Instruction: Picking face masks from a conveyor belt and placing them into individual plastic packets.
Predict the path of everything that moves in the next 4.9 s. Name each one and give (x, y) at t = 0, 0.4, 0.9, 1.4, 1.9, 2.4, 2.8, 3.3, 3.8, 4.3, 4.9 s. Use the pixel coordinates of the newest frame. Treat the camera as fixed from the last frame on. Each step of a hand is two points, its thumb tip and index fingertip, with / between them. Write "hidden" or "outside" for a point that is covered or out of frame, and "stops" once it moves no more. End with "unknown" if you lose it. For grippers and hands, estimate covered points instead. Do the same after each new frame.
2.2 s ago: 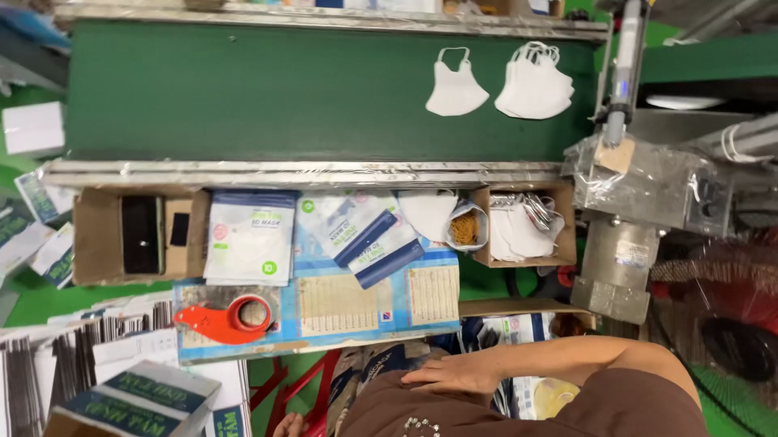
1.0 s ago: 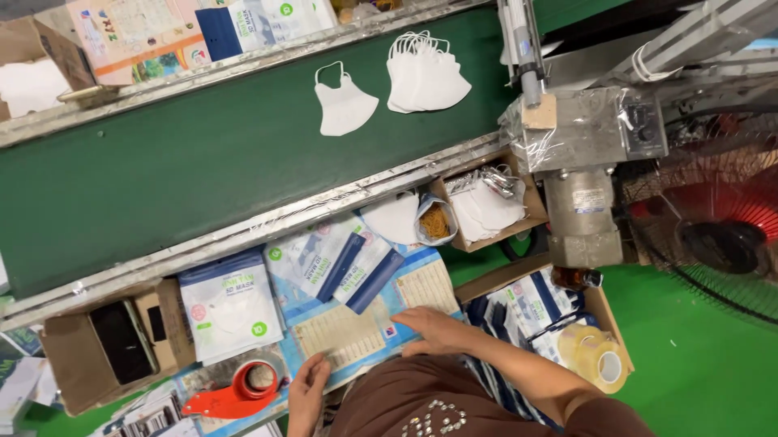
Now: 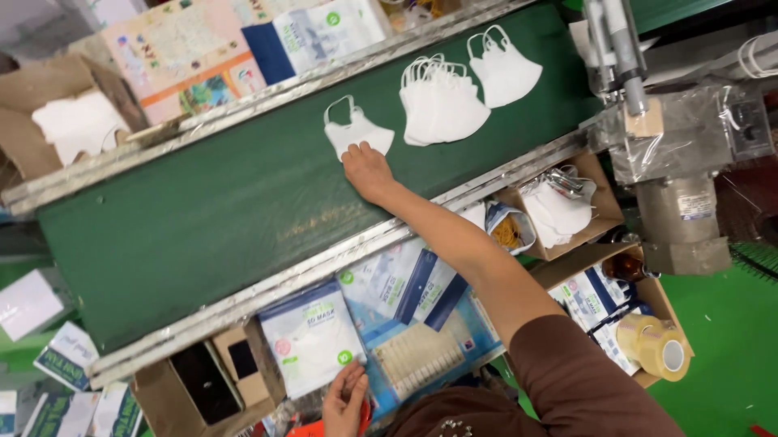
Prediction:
single white face mask: (359, 136) (495, 52) hidden hidden hidden hidden hidden hidden hidden hidden hidden
stack of white face masks: (442, 108) (442, 108) (451, 98) (390, 146) (362, 184) (350, 190) (351, 203) (342, 210) (350, 211) (382, 197) (448, 310)
left hand: (363, 378)/(355, 364) (381, 350)/(372, 340) (376, 340)/(368, 330) (348, 251)/(318, 218) (358, 202)/(344, 177) (309, 207)/(332, 177) (355, 219)/(350, 204) (360, 226)/(354, 197) (341, 224)/(345, 215) (374, 203)/(373, 180) (438, 310)/(441, 286)
right hand: (350, 164)/(352, 160) (476, 85)/(481, 80) (416, 135)/(433, 97) (418, 150)/(415, 115) (382, 211)/(368, 158) (378, 204)/(371, 176) (373, 200)/(369, 184) (369, 225)/(359, 199) (375, 233)/(372, 213) (383, 191)/(380, 170) (433, 313)/(421, 291)

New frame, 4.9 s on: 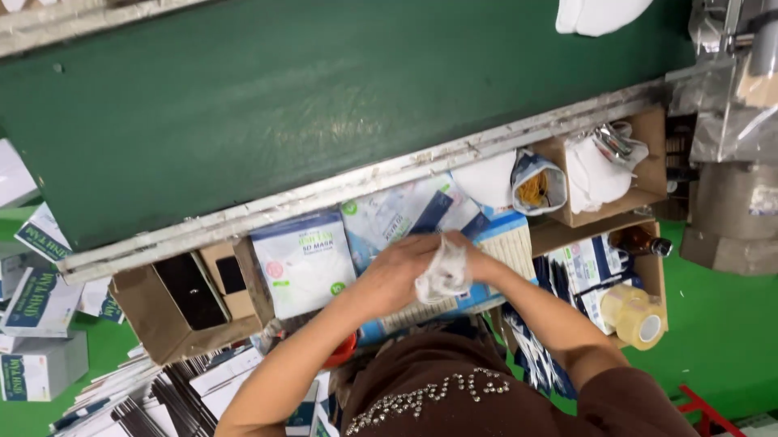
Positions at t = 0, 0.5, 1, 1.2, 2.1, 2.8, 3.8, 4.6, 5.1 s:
stack of white face masks: (444, 272) (528, 259) (530, 281) (512, 267) (508, 269) hidden hidden hidden hidden
blue and white plastic mask packet: (401, 216) (420, 209) (402, 210) (410, 215) (451, 256) (492, 331) (493, 338) (453, 311) (463, 306)
left hand: (436, 277)/(444, 252) (428, 240)/(430, 234) (410, 228)/(409, 225) (418, 240)/(415, 234) (473, 296)/(456, 287) (529, 352)/(519, 308) (510, 342)/(511, 332) (460, 312)/(455, 305) unknown
right hand: (424, 268)/(416, 243) (507, 270)/(502, 251) (516, 299)/(511, 276) (497, 289)/(487, 271) (476, 293)/(471, 280) (497, 332)/(489, 329) (508, 338)/(499, 321) (516, 355)/(518, 345) (524, 348)/(523, 340)

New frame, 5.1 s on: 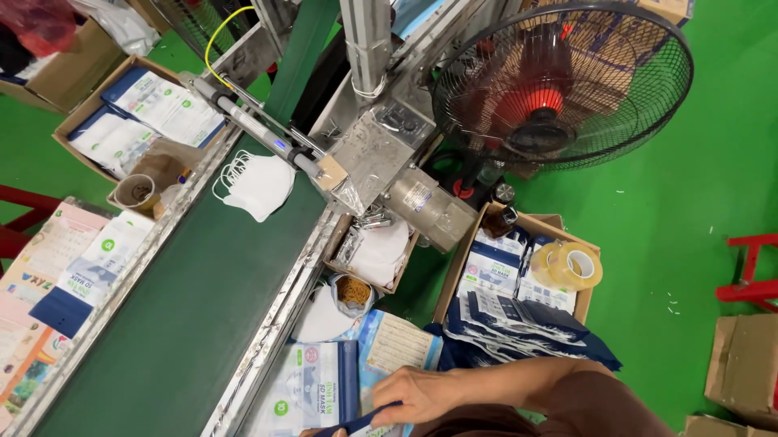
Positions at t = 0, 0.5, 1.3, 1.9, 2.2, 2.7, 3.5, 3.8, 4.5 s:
stack of white face masks: (259, 185) (259, 185) (259, 185) (262, 175) (267, 164) (163, 368) (160, 412) (173, 399) (288, 424)
blue and white plastic mask packet: (356, 426) outside outside outside outside outside stops
right hand: (380, 425)/(384, 416) (373, 393)/(377, 396) (345, 363)/(331, 340) (276, 214)/(273, 164) (293, 191)/(276, 171) (231, 350)/(211, 338) (224, 377)/(204, 359) (235, 379)/(212, 361) (334, 396)/(310, 375)

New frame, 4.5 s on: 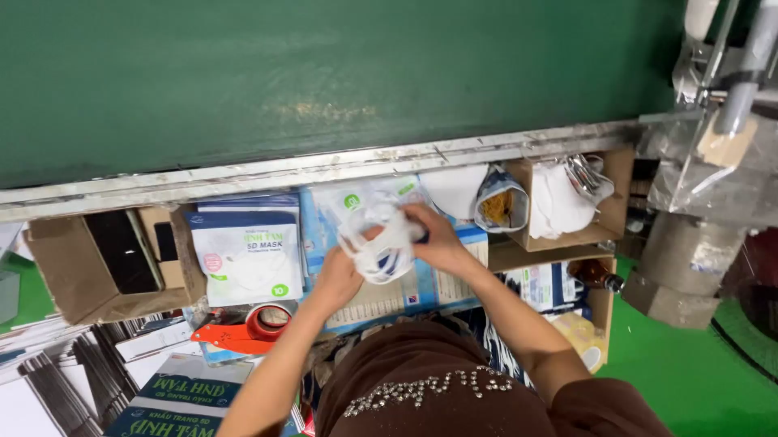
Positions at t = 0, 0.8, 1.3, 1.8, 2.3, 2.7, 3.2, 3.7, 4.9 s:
stack of white face masks: (381, 245) (406, 244) (400, 251) (397, 261) (400, 263) (395, 275) (375, 276) (337, 295) (331, 357)
small bunch of white face masks: (453, 191) (462, 185) (466, 194) (484, 210) (480, 224) (464, 233) (437, 244) (419, 249) hidden
left hand: (369, 259)/(379, 242) (401, 247)/(405, 248) (395, 252)/(398, 249) (392, 257)/(394, 253) (393, 260)/(398, 254) (395, 264)/(399, 257) (375, 262)/(386, 257) (357, 279)/(361, 266) (297, 303)/(323, 277)
right hand: (401, 248)/(402, 212) (459, 203)/(493, 182) (463, 217)/(500, 188) (484, 231)/(499, 203) (487, 243)/(495, 210) (471, 250)/(474, 218) (452, 253)/(448, 228) (432, 255)/(426, 236) (359, 311)/(348, 291)

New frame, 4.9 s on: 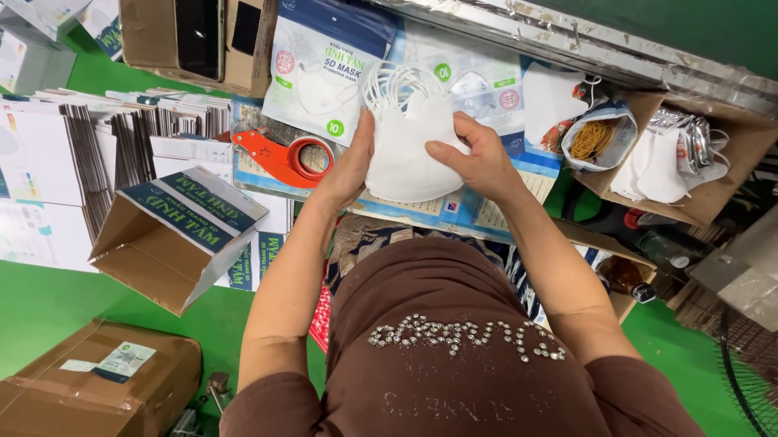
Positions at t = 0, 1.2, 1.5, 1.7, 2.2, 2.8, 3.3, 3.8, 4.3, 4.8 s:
stack of white face masks: (411, 146) (424, 203) (428, 195) (422, 197) (488, 171) (525, 174) (526, 172) (528, 174) (521, 176) (497, 175)
left hand: (370, 116)/(397, 117) (430, 205)/(427, 174) (440, 176)/(445, 152) (435, 176)/(436, 153) (470, 164)/(472, 180) (485, 164)/(513, 192) (485, 161)/(518, 187) (485, 160)/(517, 186) (486, 164)/(511, 191) (485, 187)/(488, 182)
right hand: (430, 150)/(424, 131) (437, 194)/(442, 181) (446, 194)/(451, 181) (438, 185)/(443, 180) (520, 219)/(562, 155) (525, 226)/(567, 162) (532, 209)/(566, 155) (537, 205)/(564, 156) (531, 214)/(571, 149) (500, 209)/(514, 175)

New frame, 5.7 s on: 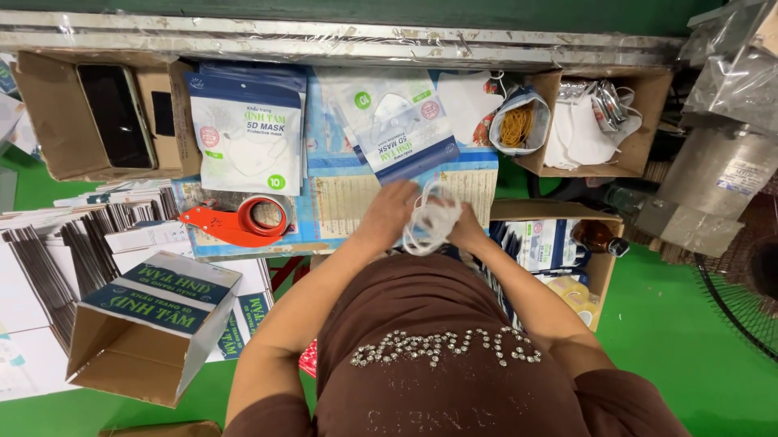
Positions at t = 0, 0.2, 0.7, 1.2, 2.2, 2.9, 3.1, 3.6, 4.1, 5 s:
stack of white face masks: (430, 221) (475, 179) (475, 179) (467, 185) (474, 167) hidden hidden hidden hidden hidden
blue and white plastic mask packet: (404, 136) (402, 134) (398, 131) (401, 134) (393, 128) (427, 208) (432, 226) (482, 262) (489, 236) (459, 214)
left hand: (412, 213)/(425, 194) (406, 174)/(413, 161) (408, 163)/(407, 155) (415, 161)/(410, 149) (429, 164)/(428, 162) (461, 233)/(449, 220) (476, 260)/(464, 228) (471, 279)/(462, 265) (460, 249)/(455, 240) (425, 220)/(416, 210)
right hand: (427, 225)/(427, 202) (448, 195)/(453, 176) (450, 194)/(459, 174) (448, 199)/(461, 178) (449, 177)/(443, 166) (461, 224)/(456, 204) (457, 240)/(452, 224) (449, 255)/(458, 225) (459, 257)/(464, 240) (460, 241)/(467, 237)

